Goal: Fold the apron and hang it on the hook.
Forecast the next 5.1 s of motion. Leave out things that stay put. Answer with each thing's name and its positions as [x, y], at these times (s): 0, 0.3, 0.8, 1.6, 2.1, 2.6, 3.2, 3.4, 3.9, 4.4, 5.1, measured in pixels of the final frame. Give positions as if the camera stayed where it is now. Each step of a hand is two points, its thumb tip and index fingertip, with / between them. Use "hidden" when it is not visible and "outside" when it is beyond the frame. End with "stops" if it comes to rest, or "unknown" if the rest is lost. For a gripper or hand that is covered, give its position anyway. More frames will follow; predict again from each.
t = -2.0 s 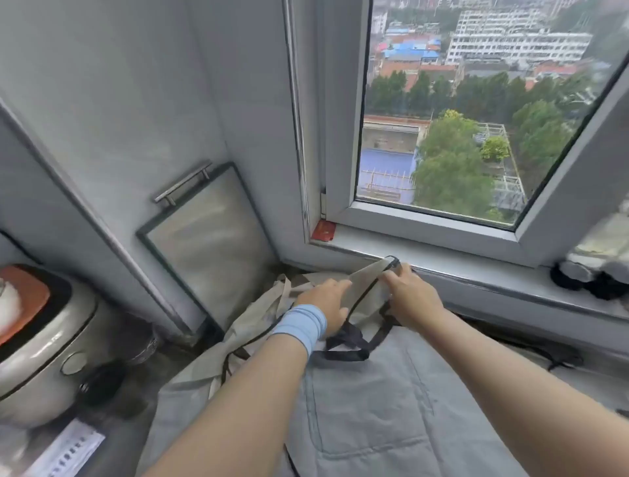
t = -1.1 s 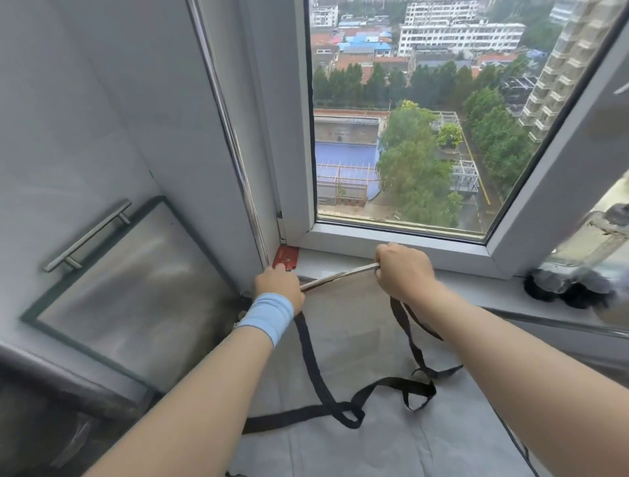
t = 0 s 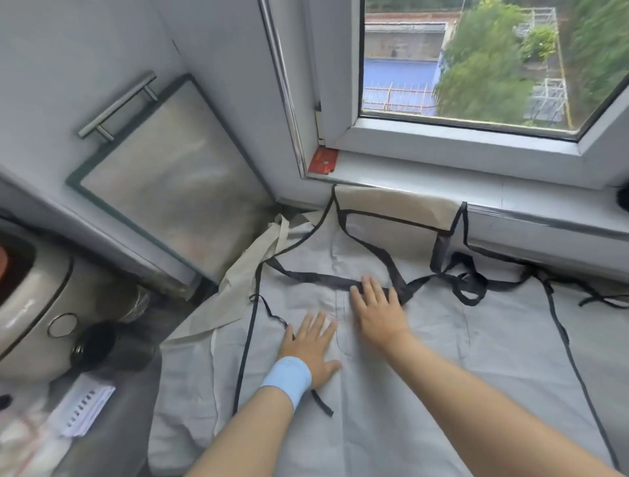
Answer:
beige apron with black trim and bear print: [403, 339] [402, 356] [393, 374] [416, 437] [429, 401] [418, 409] [429, 368] [434, 355] [414, 342] [406, 340] [419, 355]
left hand: [336, 356]/[332, 317] [324, 336]/[325, 303] [246, 391]/[235, 382] outside/[398, 419] [350, 431]/[364, 386] [366, 330]/[372, 326] [394, 224]/[392, 186] [352, 226]/[373, 209] [331, 278]/[329, 269] [347, 302]/[346, 299] [345, 311]/[350, 297]
right hand: [359, 310]/[358, 287] [335, 395]/[341, 360] [319, 431]/[332, 401] [394, 410]/[391, 417] [413, 434]/[401, 390] [413, 334]/[424, 353] [463, 218]/[478, 196] [406, 259]/[389, 247] [373, 265]/[379, 274] [335, 243]/[345, 246] [361, 331]/[365, 312]

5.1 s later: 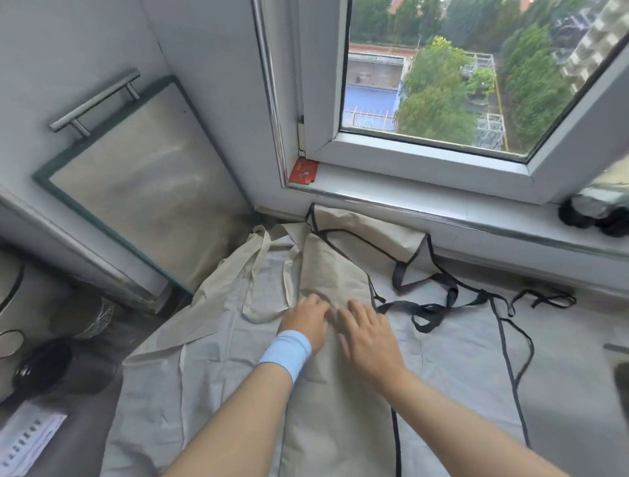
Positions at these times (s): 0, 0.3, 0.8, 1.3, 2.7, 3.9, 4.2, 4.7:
beige apron with black trim and bear print: [398, 359] [391, 376] [403, 387] [392, 391] [363, 376] [355, 346] [358, 353] [352, 353]
left hand: [326, 319]/[331, 305] [332, 366]/[330, 317] [368, 406]/[369, 351] outside/[457, 456] [370, 316]/[373, 306] [293, 265]/[301, 271] [338, 344]/[348, 347] [341, 277]/[348, 257]
right hand: [343, 338]/[345, 319] [369, 344]/[381, 321] [421, 423]/[423, 395] outside/[537, 472] [417, 321]/[409, 308] [367, 276]/[362, 269] [392, 267]/[387, 272] [377, 285]/[368, 262]

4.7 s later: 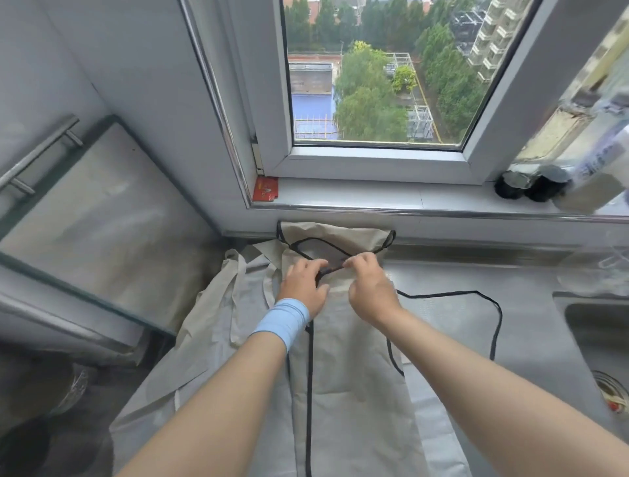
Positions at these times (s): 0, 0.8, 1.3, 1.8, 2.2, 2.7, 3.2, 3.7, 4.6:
beige apron with black trim and bear print: [349, 354] [354, 327] [360, 316] [358, 338] [360, 358] [372, 377] [379, 396] [399, 418] [375, 364]
left hand: [324, 284]/[326, 264] [379, 247]/[365, 236] [364, 216]/[359, 228] [356, 361]/[348, 320] [355, 394]/[343, 351] outside/[377, 458] outside outside [369, 419]/[370, 376]
right hand: [358, 284]/[346, 265] [376, 233]/[376, 229] [383, 267]/[382, 275] [361, 342]/[355, 313] [371, 367]/[362, 338] outside outside outside [419, 369]/[391, 327]

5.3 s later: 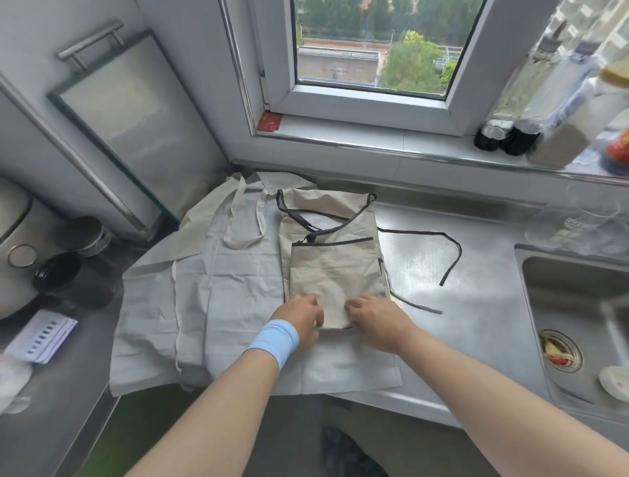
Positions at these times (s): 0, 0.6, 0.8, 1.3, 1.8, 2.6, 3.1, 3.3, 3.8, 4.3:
beige apron with black trim and bear print: [332, 266] [336, 302] [339, 301] [336, 285] [335, 273] [335, 274] [330, 263] [330, 266] [329, 257] [326, 261]
left hand: [315, 330]/[321, 322] [313, 283]/[321, 287] [307, 248]/[320, 249] [297, 240]/[309, 236] [290, 183]/[293, 188] [324, 244]/[311, 249] [289, 186]/[288, 184] [316, 224]/[304, 225] [294, 196]/[301, 196] [278, 206]/[290, 206]
right hand: [355, 322]/[356, 323] [349, 295]/[340, 289] [350, 257]/[341, 260] [360, 237]/[352, 231] [359, 217]/[354, 218] [331, 231]/[341, 239] [335, 197]/[333, 199] [328, 238]/[341, 238] [320, 183]/[333, 168] [310, 218]/[313, 211]

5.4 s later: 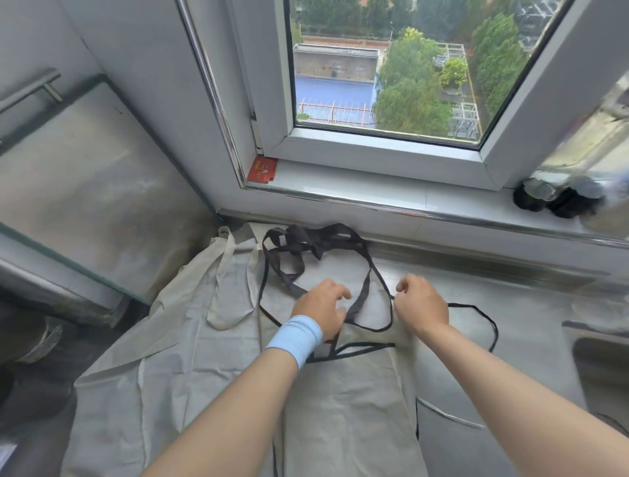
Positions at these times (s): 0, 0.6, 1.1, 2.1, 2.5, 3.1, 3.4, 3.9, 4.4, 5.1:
beige apron with black trim and bear print: [342, 359] [350, 350] [364, 348] [349, 372] [343, 405] [333, 425] [328, 385] [329, 378] [330, 372] [318, 365]
left hand: [346, 308]/[349, 298] [390, 289]/[380, 301] [369, 268]/[369, 268] outside/[353, 447] outside/[329, 474] [269, 390]/[269, 390] [277, 353]/[280, 351] [271, 312]/[287, 303] [275, 296]/[283, 278] [292, 319]/[294, 306]
right hand: [406, 296]/[398, 293] [401, 310]/[388, 310] [408, 301]/[406, 289] [430, 468]/[400, 426] [405, 472]/[416, 476] [390, 384]/[378, 388] [369, 333]/[365, 325] [341, 311]/[349, 300] [342, 296]/[338, 302] [349, 336]/[343, 324]

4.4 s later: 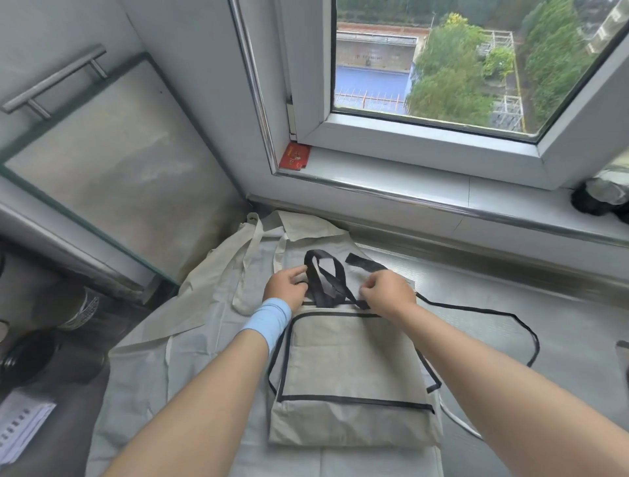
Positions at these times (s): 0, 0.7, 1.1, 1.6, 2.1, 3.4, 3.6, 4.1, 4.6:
beige apron with black trim and bear print: [352, 369] [341, 361] [347, 369] [349, 369] [343, 384] [335, 361] [330, 360] [335, 361] [329, 356]
left hand: [301, 286]/[309, 268] [316, 312]/[319, 298] [333, 415]/[326, 374] [326, 453]/[333, 392] [314, 405]/[311, 395] [298, 363]/[296, 335] [286, 366]/[286, 332] [313, 408]/[304, 374] [290, 356]/[282, 361]
right hand: [369, 292]/[365, 298] [374, 334]/[368, 321] [361, 392]/[367, 355] [363, 460]/[360, 409] [379, 422]/[391, 408] [366, 356]/[362, 323] [368, 357]/[368, 327] [364, 384]/[368, 376] [359, 350]/[377, 347]

